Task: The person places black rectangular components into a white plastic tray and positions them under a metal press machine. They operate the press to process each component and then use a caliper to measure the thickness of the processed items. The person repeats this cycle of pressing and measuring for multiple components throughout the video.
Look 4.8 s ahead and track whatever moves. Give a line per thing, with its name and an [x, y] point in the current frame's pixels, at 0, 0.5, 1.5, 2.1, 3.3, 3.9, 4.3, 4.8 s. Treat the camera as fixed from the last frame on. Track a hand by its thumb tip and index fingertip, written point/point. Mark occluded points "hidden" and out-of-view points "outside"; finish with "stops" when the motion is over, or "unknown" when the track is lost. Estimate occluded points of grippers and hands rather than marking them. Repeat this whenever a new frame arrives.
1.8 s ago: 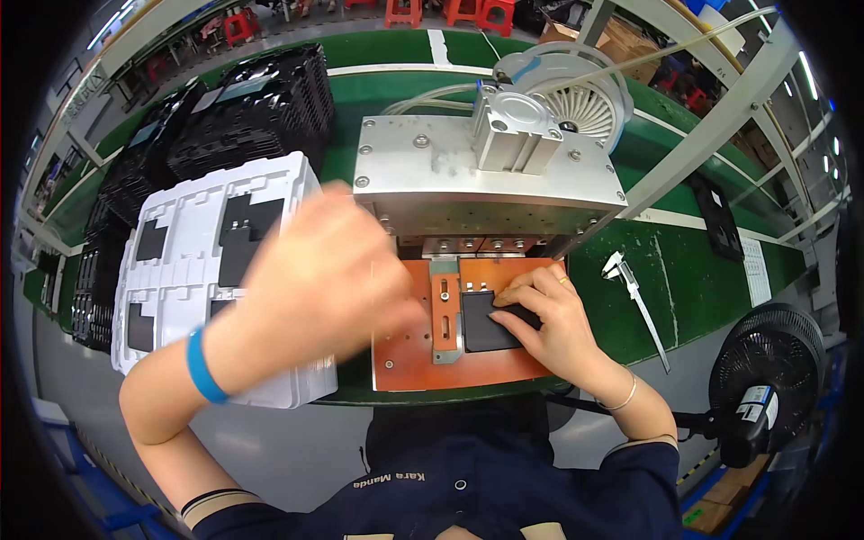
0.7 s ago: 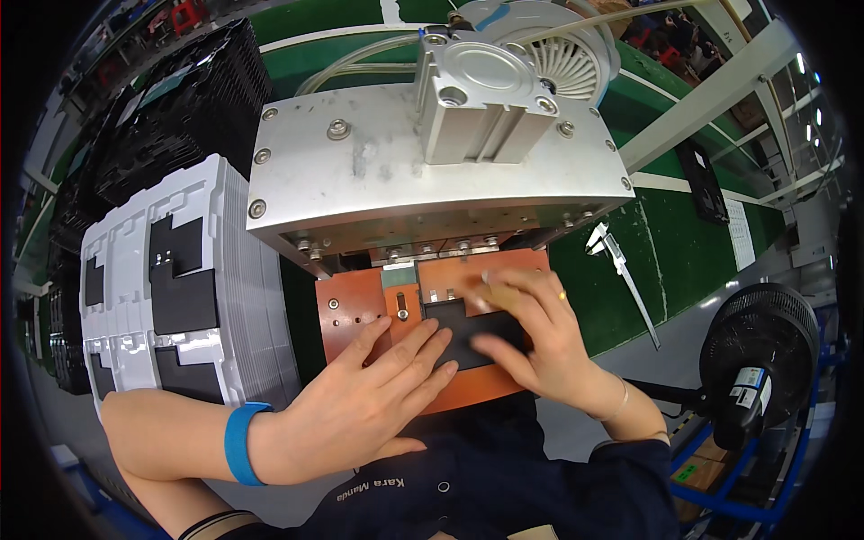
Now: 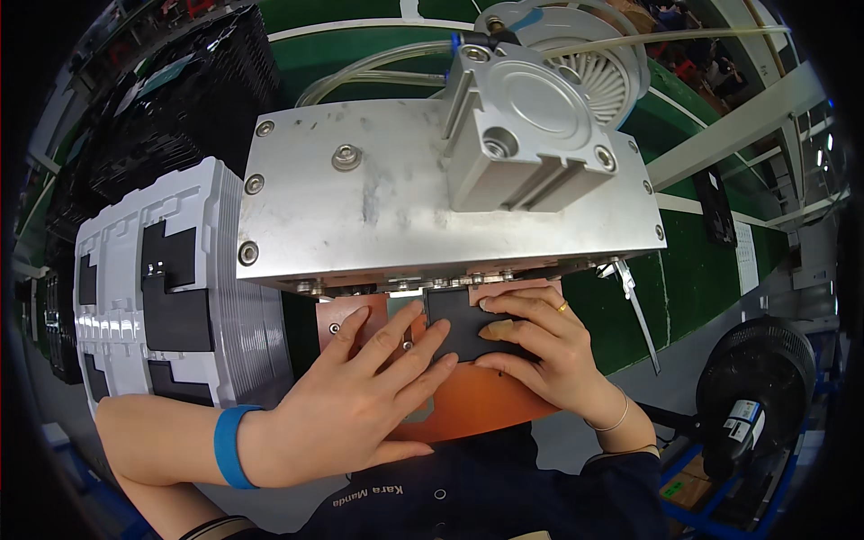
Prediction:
black L-shaped battery cell: [470, 327] [472, 330] [474, 359] [134, 255] [118, 270] stops
black L-shaped battery cell: [175, 315] [175, 315] [175, 315] [181, 295] [469, 367] [471, 364] [472, 340] [469, 329]
left hand: [430, 451]/[444, 365] [432, 453]/[445, 369] [439, 387]/[424, 355] [119, 249]/[112, 233] [419, 456]/[453, 388] [417, 460]/[449, 389] [429, 453]/[445, 370] [428, 447]/[445, 360]
right hand: [481, 364]/[490, 334] [481, 368]/[493, 340] [482, 386]/[499, 342] [206, 322]/[193, 280] [473, 343]/[454, 321] [467, 339]/[456, 310] [485, 371]/[491, 339] [485, 366]/[490, 333]

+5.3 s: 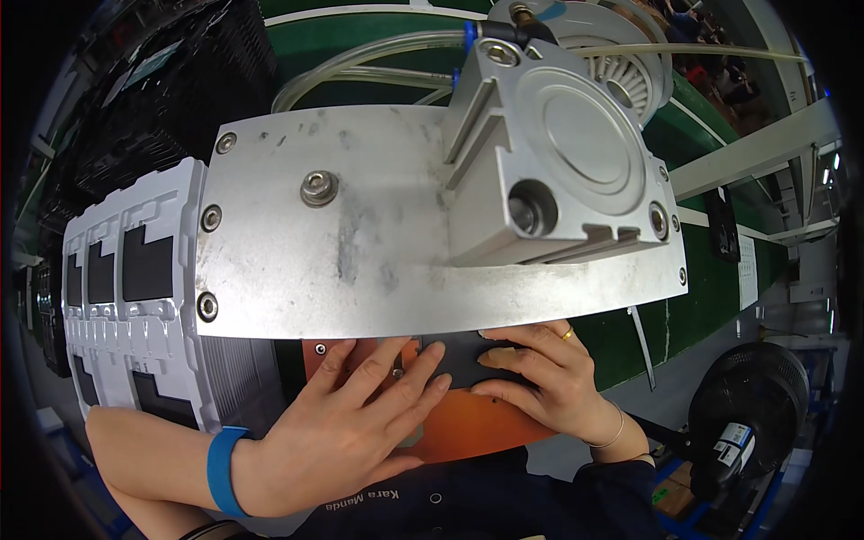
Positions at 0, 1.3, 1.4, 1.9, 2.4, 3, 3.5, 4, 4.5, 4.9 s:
black L-shaped battery cell: [466, 358] [497, 357] [514, 349] [459, 451] [348, 509] [122, 390] stops
black L-shaped battery cell: [162, 402] [162, 402] [162, 402] [162, 402] [162, 402] [162, 402] [162, 402] [172, 377] [312, 435] [468, 390]
black L-shaped battery cell: [85, 382] [85, 382] [85, 382] [85, 382] [85, 382] [91, 382] [95, 382] [100, 368] [144, 302] [124, 330]
left hand: [411, 467]/[436, 388] [424, 413]/[409, 403] [424, 416]/[399, 412] [440, 458]/[436, 438] [318, 504]/[308, 484] [108, 363]/[101, 382] [81, 357]/[79, 368] [89, 326]/[88, 345] [150, 248]/[142, 260] [397, 435]/[369, 424]
right hand: [479, 393]/[490, 363] [513, 368]/[532, 339] [529, 356]/[554, 329] [492, 391]/[497, 365] [511, 312]/[531, 273] outside outside [193, 405]/[186, 346] [338, 435]/[312, 393] [480, 380]/[482, 360]

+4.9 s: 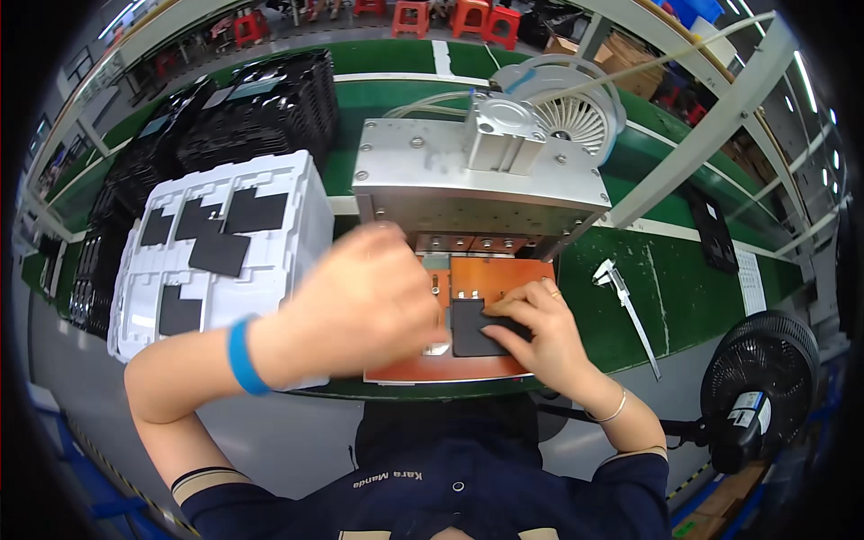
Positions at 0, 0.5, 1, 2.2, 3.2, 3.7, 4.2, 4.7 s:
black L-shaped battery cell: [483, 329] [479, 341] [477, 337] [479, 302] [477, 299] [463, 325] [133, 309] [145, 320]
black L-shaped battery cell: [219, 251] [219, 251] [219, 251] [219, 251] [219, 251] [219, 251] [214, 252] [258, 239]
left hand: [429, 340]/[411, 316] [434, 426]/[469, 360] [436, 423]/[466, 356] [444, 396]/[470, 326] [451, 379]/[470, 318] [452, 332]/[451, 315] [119, 296]/[113, 283] [146, 325]/[139, 301]
right hand: [493, 330]/[494, 309] [485, 337]/[469, 305] [485, 324]/[473, 296] [488, 333]/[495, 306] [490, 326]/[492, 300] [473, 336]/[491, 307] [237, 277]/[233, 238] [303, 276]/[295, 232]

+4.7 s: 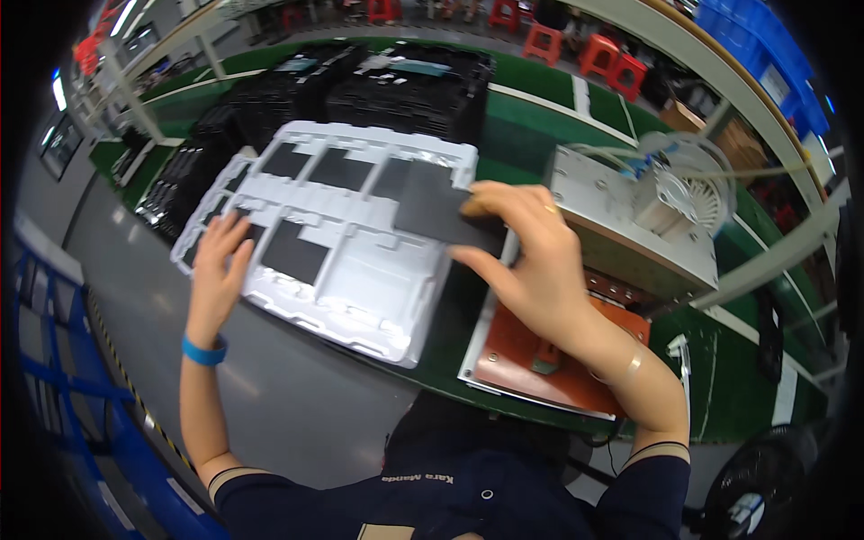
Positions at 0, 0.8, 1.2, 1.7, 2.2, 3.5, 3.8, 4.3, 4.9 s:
black L-shaped battery cell: [443, 211] [589, 357] [586, 356] [591, 357] [594, 331] [609, 337] [607, 357] [559, 388] [368, 244]
left hand: [246, 243]/[246, 217] [518, 422]/[569, 376] [515, 429]/[563, 379] [515, 427]/[563, 375] [532, 404]/[570, 343] [556, 388]/[576, 349] [590, 352]/[575, 352] [543, 377]/[525, 386] [341, 236]/[321, 251]
right hand: [467, 261]/[479, 219] [586, 355]/[584, 329] [587, 348]/[588, 320] [586, 374]/[601, 343] [584, 363]/[598, 339] [592, 369]/[608, 342] [604, 368]/[621, 340] [615, 330]/[610, 334] [595, 357]/[593, 350]

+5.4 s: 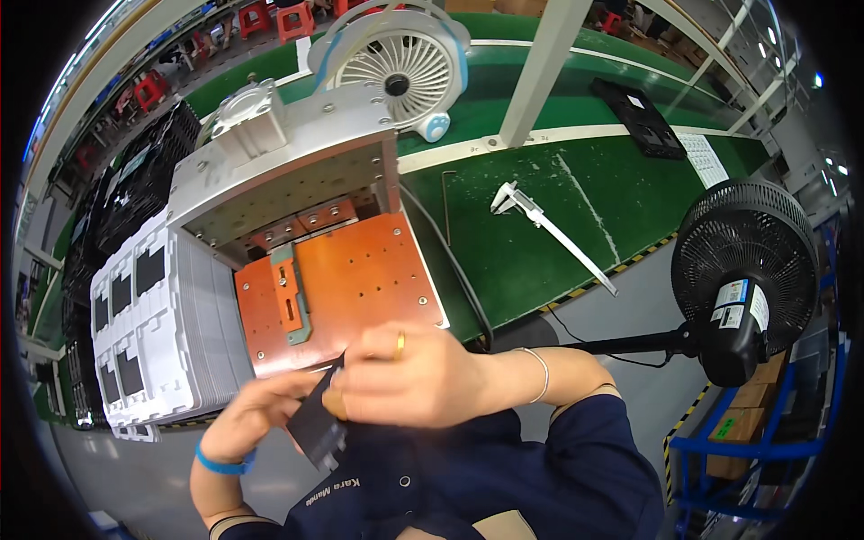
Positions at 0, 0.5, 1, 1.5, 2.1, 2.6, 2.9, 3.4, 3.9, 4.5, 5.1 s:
black L-shaped battery cell: [319, 421] [299, 327] [341, 318] [346, 320] [342, 323] [341, 324] [340, 324] [338, 322] [207, 307] [182, 333] [182, 336]
silver digital caliper: [551, 229] [545, 222] [540, 222] [439, 290] [440, 290] [439, 290] [443, 303] [439, 304] [551, 218] [567, 206] [562, 212]
left hand: [305, 428]/[327, 398] [320, 345]/[319, 321] [342, 336]/[348, 323] [347, 338]/[355, 324] [345, 341]/[351, 327] [344, 340]/[350, 328] [343, 340]/[349, 328] [345, 339]/[350, 325] [193, 354]/[192, 332] [169, 397]/[168, 361] [102, 360]/[91, 342]
right hand: [350, 402]/[341, 396] [546, 235]/[549, 217] [543, 251]/[545, 212] [450, 306]/[441, 260] [449, 308]/[445, 267] [449, 308]/[445, 266] [453, 318]/[448, 273] [448, 323]/[445, 278] [542, 235]/[550, 198] [556, 202]/[566, 188] [495, 246]/[499, 230]

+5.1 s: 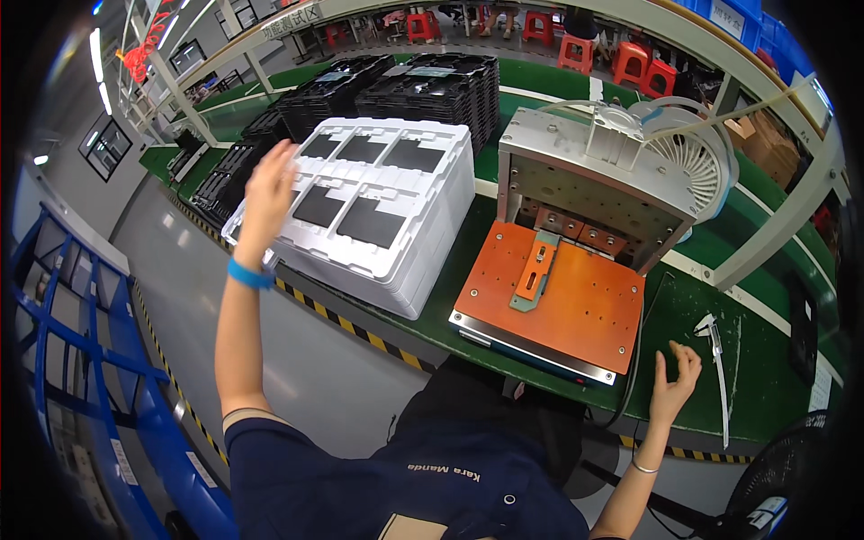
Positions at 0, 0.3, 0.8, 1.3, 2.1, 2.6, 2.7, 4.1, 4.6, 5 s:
black L-shaped battery cell: [362, 148] [362, 148] [359, 148] [350, 131] [266, 164] [280, 166] [278, 168] hidden hidden hidden
black L-shaped battery cell: [317, 207] [317, 207] [312, 203] [304, 194] [243, 199] [260, 192] [257, 194] hidden hidden hidden
black L-shaped battery cell: [279, 195] [279, 195] [271, 189] [261, 179] [222, 239] [242, 219] [240, 221] hidden hidden hidden
white plastic tray: [347, 181] [346, 179] [348, 175] [345, 163] [238, 197] [265, 193] [262, 195] hidden hidden hidden
left hand: [291, 174]/[292, 153] [277, 175]/[266, 186] [280, 150]/[277, 166] [282, 131]/[291, 139] [198, 233]/[208, 231] [247, 232]/[238, 245] [243, 234]/[239, 246] unknown

